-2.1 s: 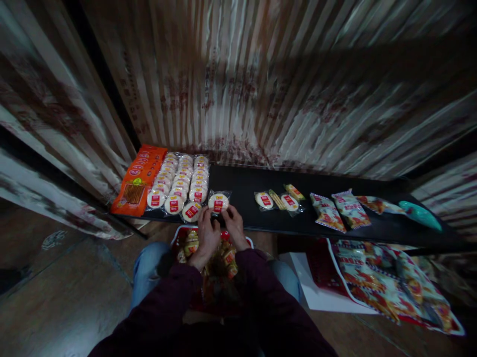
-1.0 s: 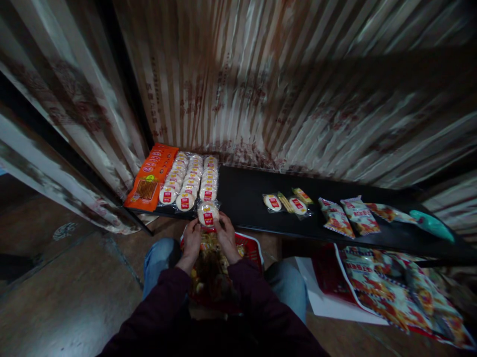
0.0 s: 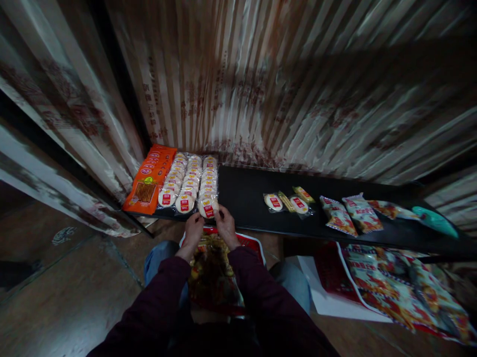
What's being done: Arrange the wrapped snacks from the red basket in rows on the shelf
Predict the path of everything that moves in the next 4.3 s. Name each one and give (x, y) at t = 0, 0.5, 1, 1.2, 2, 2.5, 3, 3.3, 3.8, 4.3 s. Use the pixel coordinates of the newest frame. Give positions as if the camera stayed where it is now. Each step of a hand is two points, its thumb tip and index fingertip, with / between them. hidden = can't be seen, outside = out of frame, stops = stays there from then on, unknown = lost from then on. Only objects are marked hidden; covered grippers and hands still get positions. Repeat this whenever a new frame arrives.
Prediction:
round rice cracker pack with red label: (209, 208) (207, 209) (208, 208) (209, 208) (206, 210) (192, 208) (175, 204) (166, 199) stops
left hand: (203, 218)/(206, 215) (201, 216)/(204, 212) (202, 216)/(205, 212) (202, 216)/(205, 212) (201, 215)/(202, 215) (184, 211)/(184, 206) (170, 209)/(165, 201) (165, 205)/(158, 198) (167, 204)/(162, 198) (172, 203)/(163, 197)
right hand: (216, 210)/(214, 206) (215, 210)/(214, 210) (215, 209)/(214, 209) (215, 209)/(213, 209) (212, 211)/(212, 208) (200, 215)/(200, 209) (184, 211)/(184, 201) (175, 206)/(175, 197) (174, 203)/(173, 201) (180, 208)/(180, 198)

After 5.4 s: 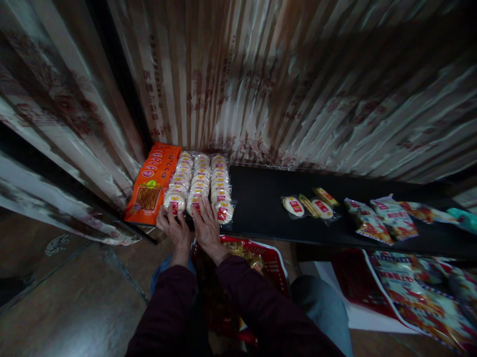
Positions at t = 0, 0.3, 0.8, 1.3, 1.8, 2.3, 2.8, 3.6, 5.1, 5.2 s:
left hand: (179, 212)/(172, 205) (178, 214)/(174, 206) (182, 219)/(174, 209) (183, 214)/(178, 207) (185, 213)/(180, 207) (185, 214)/(180, 204) (188, 215)/(180, 202) (189, 215)/(176, 203) (287, 238)/(293, 222) (299, 235)/(302, 219)
right hand: (196, 220)/(190, 206) (222, 221)/(225, 207) (225, 223)/(228, 210) (220, 221)/(226, 210) (222, 216)/(227, 202) (221, 216)/(223, 201) (222, 216)/(223, 202) (220, 218)/(222, 205) (312, 225)/(312, 210) (321, 221)/(322, 208)

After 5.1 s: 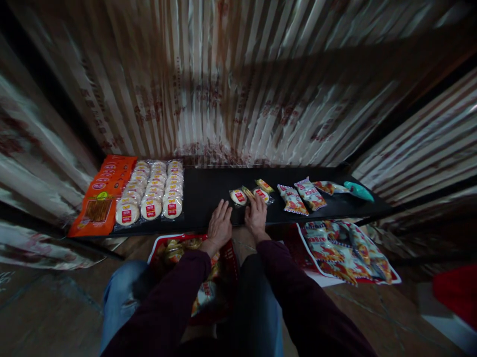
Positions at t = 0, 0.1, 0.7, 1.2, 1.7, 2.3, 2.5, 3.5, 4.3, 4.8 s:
round rice cracker pack with red label: (238, 197) (238, 197) (216, 204) (198, 209) (197, 213) (195, 218) (194, 221) (187, 229) (184, 240) (188, 242)
round rice cracker pack with red label: (262, 196) (262, 196) (252, 209) (218, 203) (220, 205) (217, 207) stops
narrow yellow-green snack pack: (249, 194) (249, 194) (223, 187) stops
left hand: (228, 222)/(232, 208) (238, 218)/(241, 205) (225, 222)/(224, 209) (198, 232)/(206, 218) (192, 238)/(202, 225) (189, 245)/(200, 232) (189, 247)/(199, 234) (193, 241)/(182, 227) (175, 244)/(178, 241) (183, 250)/(184, 249)
right hand: (249, 208)/(249, 196) (257, 204)/(258, 194) (246, 219)/(252, 210) (212, 212)/(217, 202) (214, 219)/(215, 207) (201, 233)/(200, 221) (201, 236)/(198, 226) (196, 242)/(190, 238) (194, 251)/(190, 244) (186, 255)/(188, 244)

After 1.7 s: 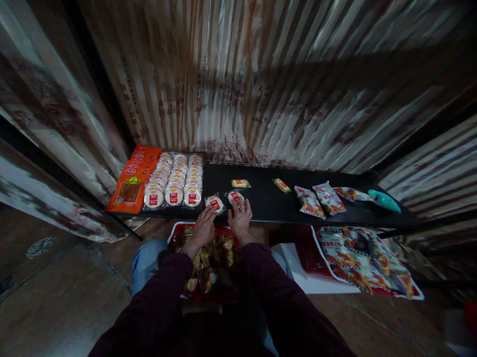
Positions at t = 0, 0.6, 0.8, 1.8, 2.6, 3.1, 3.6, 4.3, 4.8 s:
round rice cracker pack with red label: (215, 204) (212, 209) (211, 212) (206, 218) (201, 228) (206, 231) (209, 231) (204, 231) (194, 221)
left hand: (209, 225)/(220, 215) (207, 231)/(218, 221) (207, 233)/(217, 223) (212, 227)/(203, 214) (194, 229)/(197, 226) (202, 235)/(203, 233) (207, 240)/(203, 232) (203, 235)/(197, 228) (192, 225)/(187, 217)
right hand: (231, 211)/(232, 200) (219, 222)/(218, 212) (218, 225)/(216, 216) (216, 227)/(210, 224) (212, 237)/(208, 231) (204, 239)/(206, 230) (212, 236)/(208, 231) (210, 232)/(208, 229) (200, 225)/(202, 216)

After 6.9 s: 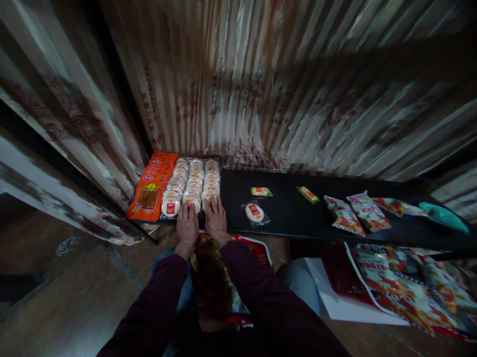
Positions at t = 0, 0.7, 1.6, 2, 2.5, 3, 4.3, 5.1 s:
round rice cracker pack with red label: (255, 212) (255, 212) (255, 212) (253, 213) (237, 228) (233, 245) stops
left hand: (195, 215)/(194, 205) (196, 214)/(194, 204) (210, 232)/(211, 220) (233, 241)/(238, 228) (226, 234)/(224, 225) (231, 250)/(225, 247) (231, 255)/(228, 251) (236, 253)/(231, 251)
right hand: (208, 214)/(205, 200) (209, 213)/(205, 199) (226, 222)/(226, 210) (249, 223)/(251, 211) (243, 245)/(236, 229) (248, 248)/(248, 236) (245, 252)/(241, 249) (239, 257)/(236, 249)

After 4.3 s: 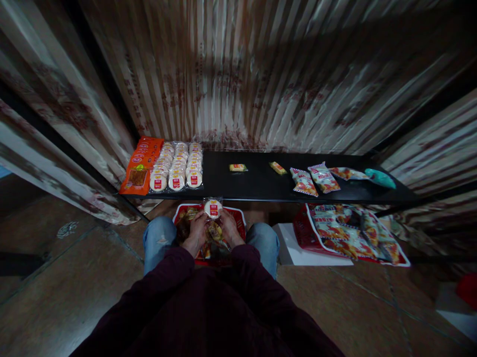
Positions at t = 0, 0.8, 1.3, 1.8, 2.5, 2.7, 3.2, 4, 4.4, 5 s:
round rice cracker pack with red label: (213, 208) (213, 207) (204, 209) (204, 212) (205, 212) (206, 212) (208, 210) (197, 191) (195, 183) (195, 182)
left hand: (209, 214)/(206, 211) (212, 211)/(209, 210) (207, 210)/(208, 210) (200, 208)/(205, 209) (201, 210)/(207, 214) (204, 215)/(205, 214) (207, 216)/(202, 210) (193, 199)/(191, 190) (191, 194)/(194, 185) (194, 195)/(198, 186)
right hand: (219, 210)/(218, 210) (214, 213)/(213, 209) (206, 221)/(204, 211) (213, 218)/(211, 210) (204, 223)/(205, 211) (206, 224)/(204, 212) (213, 218)/(212, 207) (203, 194)/(203, 188) (200, 188)/(199, 184) (200, 188)/(202, 176)

